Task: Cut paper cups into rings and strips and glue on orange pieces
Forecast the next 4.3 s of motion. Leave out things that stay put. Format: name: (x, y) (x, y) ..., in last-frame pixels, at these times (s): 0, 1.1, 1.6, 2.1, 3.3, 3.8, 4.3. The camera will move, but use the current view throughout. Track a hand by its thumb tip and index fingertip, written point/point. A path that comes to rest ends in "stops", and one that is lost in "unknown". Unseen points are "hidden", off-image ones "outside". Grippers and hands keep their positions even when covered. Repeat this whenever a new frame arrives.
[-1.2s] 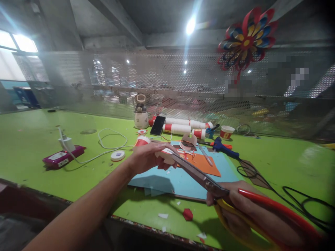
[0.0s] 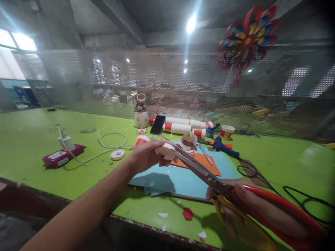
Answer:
right hand: (230, 185)/(215, 205) (229, 194)/(210, 199) (226, 192)/(212, 206) (224, 193)/(204, 201) (227, 196)/(207, 204) (229, 192)/(207, 198) (228, 195)/(206, 199)

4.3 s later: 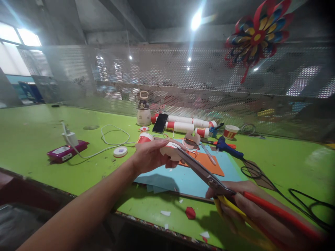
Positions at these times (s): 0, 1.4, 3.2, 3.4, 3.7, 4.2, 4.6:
large scissors with red and yellow handles: (222, 190) (228, 193) (220, 185) stops
shallow white paper cup base: (172, 151) (170, 147) (173, 144) stops
left hand: (168, 140)/(183, 150) (168, 136)/(180, 147) (175, 142)/(184, 138) stops
right hand: (234, 197)/(210, 200) (237, 201)/(216, 199) (217, 191)/(210, 196) (216, 191)/(208, 192) (213, 191)/(206, 188) (222, 192)/(205, 192) (224, 191)/(207, 194)

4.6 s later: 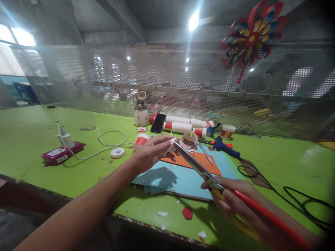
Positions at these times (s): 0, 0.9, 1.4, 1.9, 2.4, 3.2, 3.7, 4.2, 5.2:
large scissors with red and yellow handles: (216, 185) (215, 185) (214, 187) (216, 186) (214, 187) (218, 177) (232, 163) (223, 154) (223, 151)
shallow white paper cup base: (171, 146) (170, 145) (170, 144) (170, 144) (170, 144) (170, 142) (198, 176) (195, 167) (185, 160)
left hand: (172, 143)/(181, 140) (171, 145)/(179, 139) (170, 144)/(178, 137) (170, 144)/(178, 139) (170, 144)/(178, 138) (172, 148)/(175, 134) (208, 196)/(207, 170) (199, 184)/(201, 158) (190, 173)/(190, 150)
right hand: (220, 191)/(204, 194) (224, 189)/(206, 198) (211, 196)/(203, 193) (216, 194)/(202, 190) (214, 195)/(202, 192) (212, 186)/(207, 187) (219, 175)/(216, 165) (211, 165)/(206, 149) (211, 161)/(209, 152)

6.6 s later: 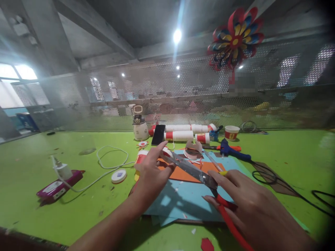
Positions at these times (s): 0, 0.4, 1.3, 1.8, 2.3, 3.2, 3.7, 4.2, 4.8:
large scissors with red and yellow handles: (210, 183) (213, 184) (215, 186) (216, 187) (217, 187) (217, 186) (220, 186) (228, 180) (230, 171)
shallow white paper cup base: (166, 155) (167, 155) (168, 155) (168, 156) (169, 156) (169, 157) (171, 158) (173, 162) (163, 169)
left hand: (171, 163)/(168, 143) (175, 163)/(168, 142) (178, 163)/(169, 142) (178, 163)/(169, 142) (177, 163)/(169, 142) (178, 165)/(169, 144) (177, 165)/(171, 143) (183, 173)/(176, 155) (154, 153)/(175, 169)
right hand: (214, 194)/(209, 180) (218, 193)/(209, 178) (228, 195)/(211, 182) (229, 196)/(212, 184) unknown

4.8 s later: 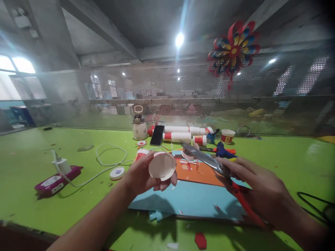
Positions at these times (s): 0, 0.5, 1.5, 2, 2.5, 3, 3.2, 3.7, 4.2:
large scissors with red and yellow handles: (224, 171) (218, 179) stops
left hand: (155, 151)/(174, 166) (156, 147)/(173, 164) (159, 148)/(177, 165) stops
right hand: (231, 177)/(217, 163) (229, 181)/(210, 169) (227, 181)/(210, 169) (227, 183)/(211, 171) (227, 186)/(210, 171) (227, 186)/(211, 173) (226, 184)/(210, 171) (228, 185)/(211, 173) (230, 185)/(211, 174)

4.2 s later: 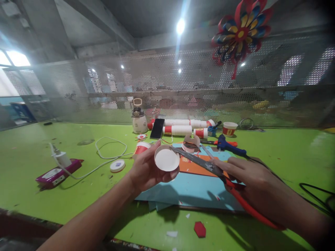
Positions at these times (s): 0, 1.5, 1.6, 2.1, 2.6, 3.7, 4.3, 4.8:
large scissors with red and yellow handles: (217, 171) (216, 172) (216, 169) (223, 169) (220, 180) stops
shallow white paper cup base: (167, 158) (163, 154) (162, 153) (167, 147) (168, 148) stops
left hand: (160, 140)/(177, 156) (160, 137)/(173, 153) (159, 137)/(173, 153) (166, 150)/(172, 139) (168, 156)/(175, 142) stops
right hand: (231, 176)/(211, 166) (221, 177)/(206, 166) (225, 173)/(208, 161) (225, 179)/(211, 167) (224, 195)/(209, 191) (222, 195)/(212, 199) (216, 189)/(211, 190) (216, 190)/(211, 191)

